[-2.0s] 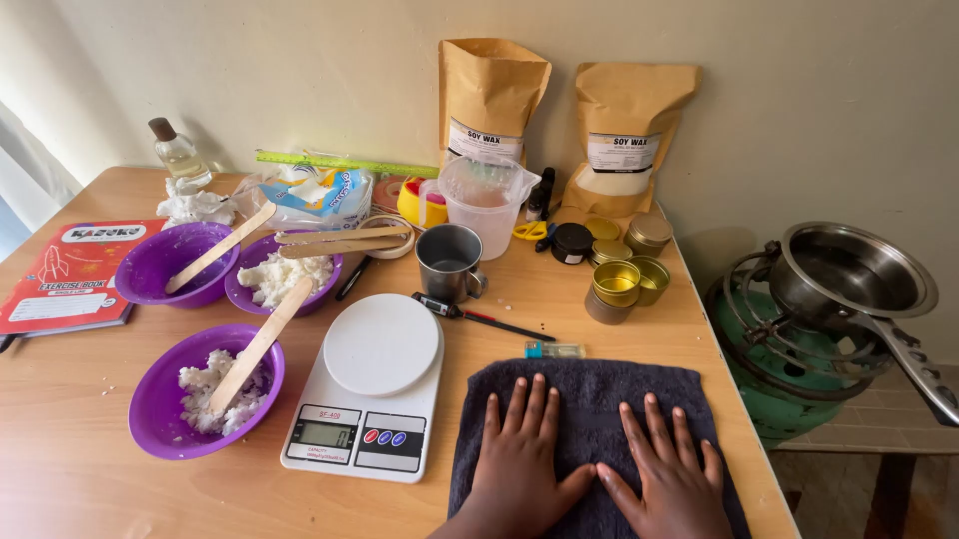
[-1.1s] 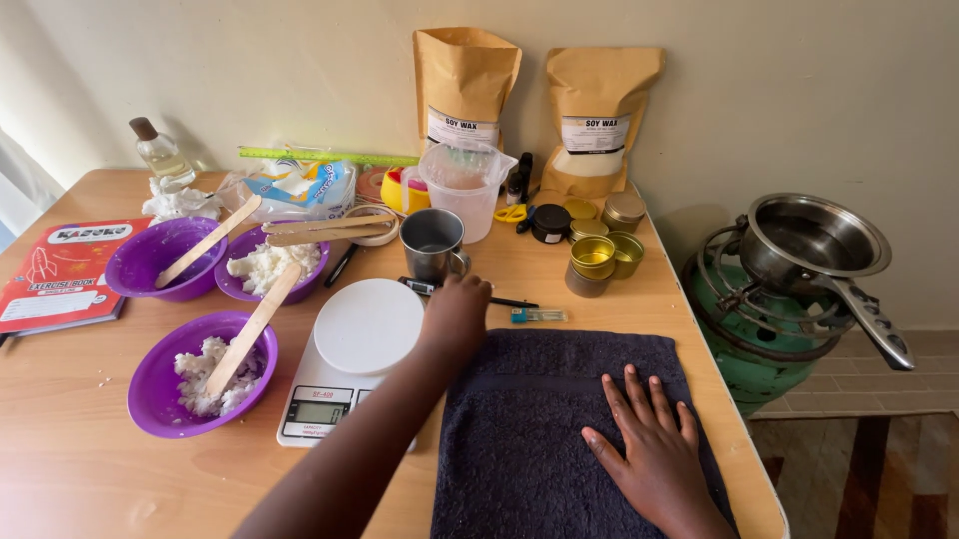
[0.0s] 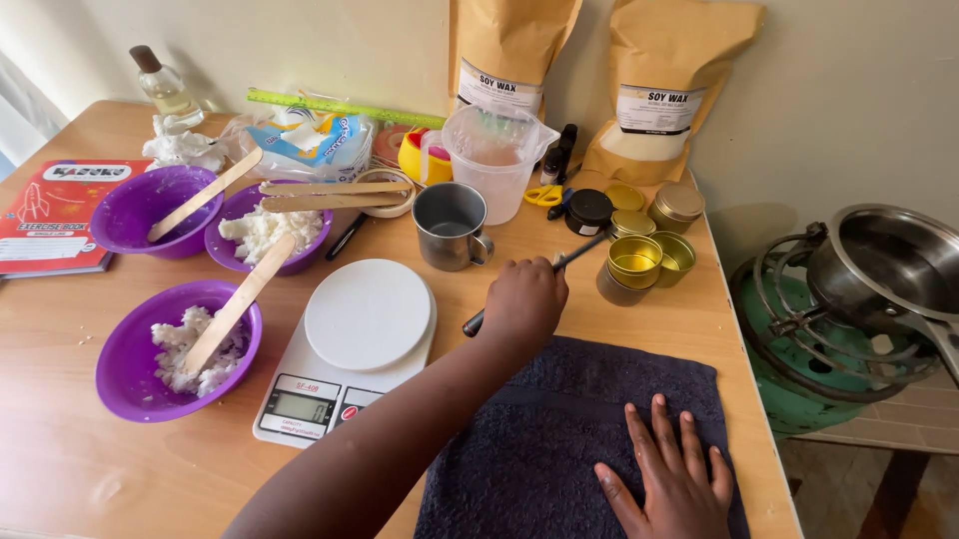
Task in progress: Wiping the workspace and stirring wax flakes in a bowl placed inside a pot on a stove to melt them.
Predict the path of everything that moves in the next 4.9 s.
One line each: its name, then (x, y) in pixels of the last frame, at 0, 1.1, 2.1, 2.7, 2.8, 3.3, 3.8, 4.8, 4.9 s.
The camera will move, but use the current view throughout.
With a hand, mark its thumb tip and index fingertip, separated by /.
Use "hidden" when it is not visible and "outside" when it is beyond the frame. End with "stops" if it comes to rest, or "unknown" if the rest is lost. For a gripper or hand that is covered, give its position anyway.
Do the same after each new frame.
dark grey towel: (577, 457) (577, 457) (586, 462) (580, 415) (579, 417) (579, 477) (582, 485) (588, 440) (589, 466)
black and red probe thermometer: (536, 279) (540, 204) stops
left hand: (561, 274)/(544, 282) (631, 414)/(628, 357) (589, 456)/(573, 380) (586, 402)/(569, 341) (584, 410)/(565, 346) (580, 487)/(553, 407) (587, 494)/(561, 411) (588, 461)/(570, 391) (591, 492)/(573, 413)
right hand: (601, 470)/(630, 407) (605, 490)/(635, 413) (595, 462)/(617, 400) (592, 404)/(615, 357) (591, 409)/(616, 358) (593, 488)/(614, 423) (594, 490)/(615, 424) (606, 442)/(629, 389) (611, 472)/(634, 412)

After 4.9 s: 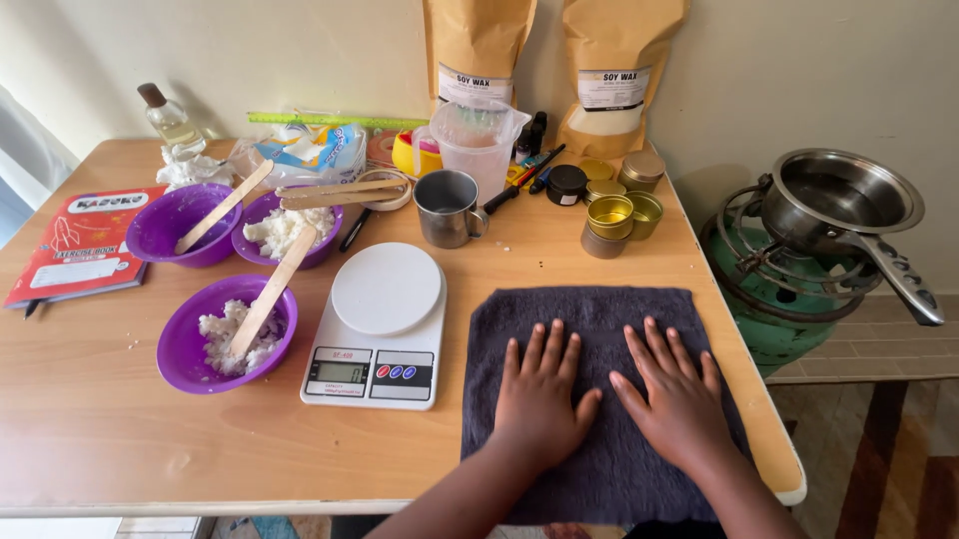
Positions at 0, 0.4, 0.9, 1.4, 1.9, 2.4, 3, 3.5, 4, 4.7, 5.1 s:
dark grey towel: (596, 398) (625, 425) (636, 387) (636, 349) (639, 373) (626, 422) (565, 381) (559, 347) (561, 371) (564, 375) (566, 378)
left hand: (599, 394)/(576, 335) (634, 437)/(609, 370) (648, 388)/(624, 333) (655, 333)/(633, 289) (666, 371)/(648, 317) (637, 446)/(626, 377) (570, 374)/(550, 315) (567, 323)/(544, 279) (565, 363)/(542, 314) (562, 370)/(534, 316) (563, 372)/(535, 317)
right hand: (614, 381)/(627, 330) (647, 429)/(662, 373) (643, 367)/(640, 319) (649, 293)/(664, 257) (676, 338)/(714, 309) (656, 418)/(685, 370) (582, 368)/(600, 318) (572, 313)/(587, 274) (579, 339)/(592, 300) (575, 368)/(582, 369) (652, 370)/(656, 369)

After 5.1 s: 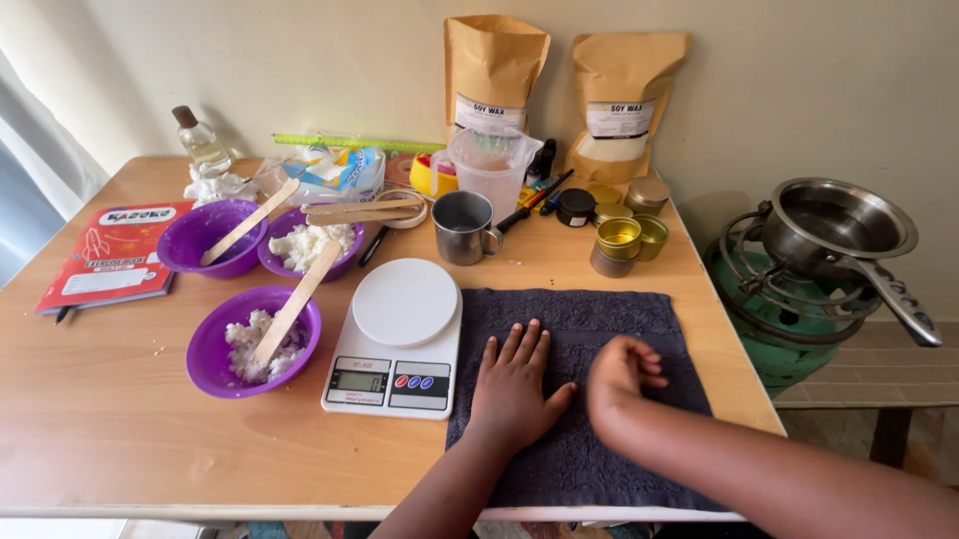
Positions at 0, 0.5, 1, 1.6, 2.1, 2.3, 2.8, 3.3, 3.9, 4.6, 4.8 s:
left hand: (574, 386)/(546, 332) (541, 348)/(537, 315) (573, 344)/(559, 305) (579, 338)/(561, 297) (576, 349)/(546, 307) (575, 351)/(544, 307) (566, 365)/(535, 321) (580, 378)/(563, 337) (584, 398)/(572, 349) (561, 417)/(536, 356) (550, 422)/(527, 360)
right hand: (659, 388)/(664, 386) (668, 328)/(671, 331) (572, 331)/(588, 295) (577, 324)/(591, 290) (589, 324)/(611, 291) (601, 324)/(623, 293) (611, 320)/(636, 292) (600, 337)/(605, 296) (587, 375)/(586, 332) (603, 387)/(615, 338) (610, 392)/(620, 342)

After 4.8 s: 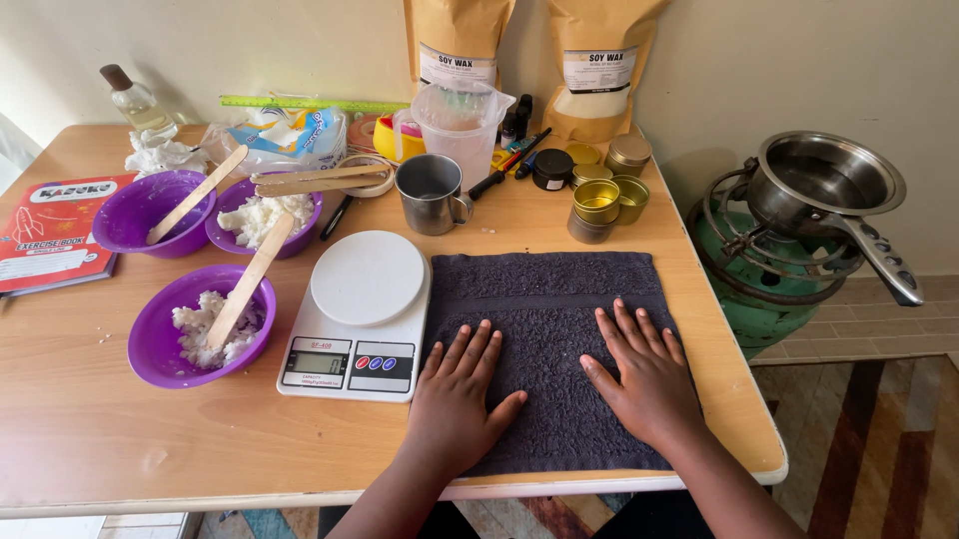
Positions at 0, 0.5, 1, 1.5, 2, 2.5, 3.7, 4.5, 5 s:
dark grey towel: (551, 359) (553, 372) (563, 404) (573, 424) (570, 400) (564, 350) (562, 417) (565, 420) (563, 377)
left hand: (523, 395)/(499, 333) (514, 419)/(490, 353) (516, 498)/(494, 422) (523, 465)/(519, 411) (560, 386)/(531, 321) (556, 316)/(527, 269) (549, 417)/(514, 351) (556, 432)/(526, 356) (553, 351)/(526, 291)
right hand: (585, 363)/(597, 311) (610, 385)/(622, 331) (634, 450)/(646, 388) (629, 467)/(645, 408) (568, 399)/(591, 332) (562, 322)/(585, 276) (570, 413)/(590, 348) (578, 423)/(604, 355) (572, 341)/(598, 289)

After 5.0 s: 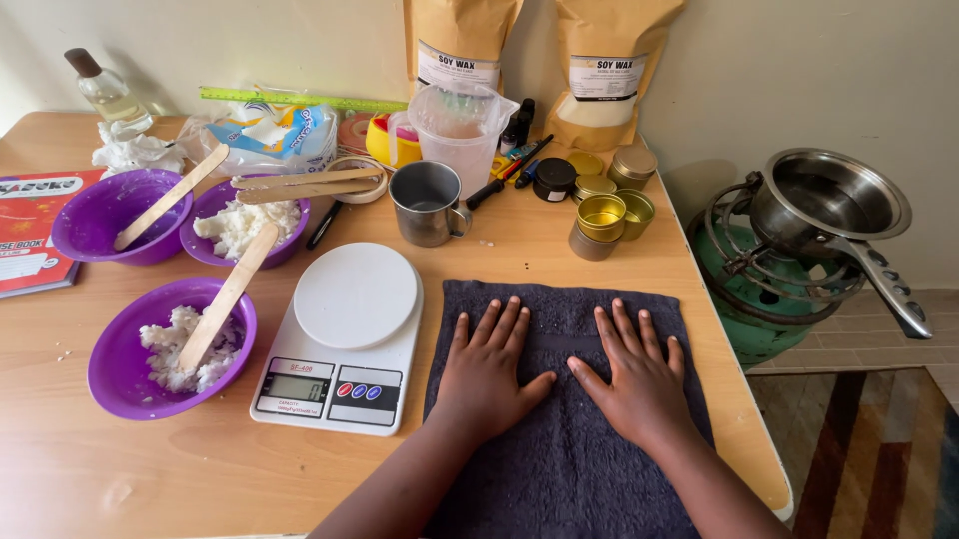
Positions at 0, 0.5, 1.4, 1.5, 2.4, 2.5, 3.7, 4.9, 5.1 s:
dark grey towel: (563, 404) (566, 359) (571, 412) (571, 415) (575, 419) (578, 422) (567, 356) (583, 465) (605, 459)
left hand: (554, 376)/(526, 309) (560, 325)/(529, 273) (520, 444)/(505, 378) (504, 487)/(489, 406) (432, 528)/(446, 516) (435, 534)/(447, 523) (574, 363)/(556, 307) (589, 509)/(568, 420) (617, 514)/(599, 418)
right hand: (573, 364)/(600, 308) (570, 309)/(597, 270) (627, 437)/(622, 374) (637, 467)/(635, 403) (708, 534)/(690, 485) outside/(694, 490) (575, 355)/(560, 306) (594, 485)/(601, 419) (620, 483)/(634, 420)

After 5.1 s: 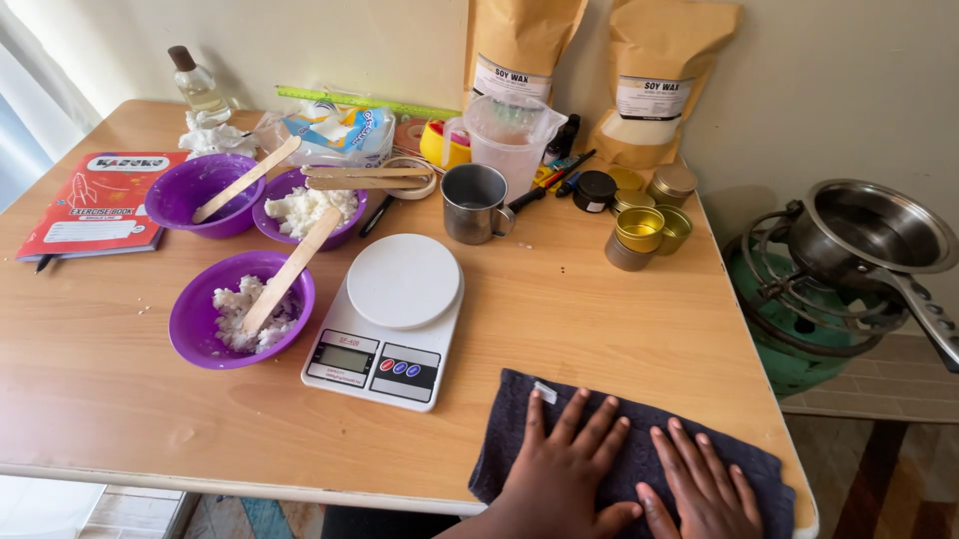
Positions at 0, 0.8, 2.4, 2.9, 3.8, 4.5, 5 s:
dark grey towel: (629, 461) (661, 339) (581, 461) (509, 422) (498, 410) (446, 415) (460, 370)
left hand: (639, 511)/(626, 420) (684, 345)/(656, 299) (533, 483)/(557, 454) (503, 469)/(517, 387) (357, 390)/(326, 356) (370, 402)/(355, 346) (386, 396)/(372, 351)
right hand: (641, 489)/(659, 428) (671, 328)/(670, 291) (577, 467)/(606, 413) (537, 429)/(526, 363) (436, 454)/(475, 362) (459, 456)/(418, 421) (446, 393)/(418, 338)

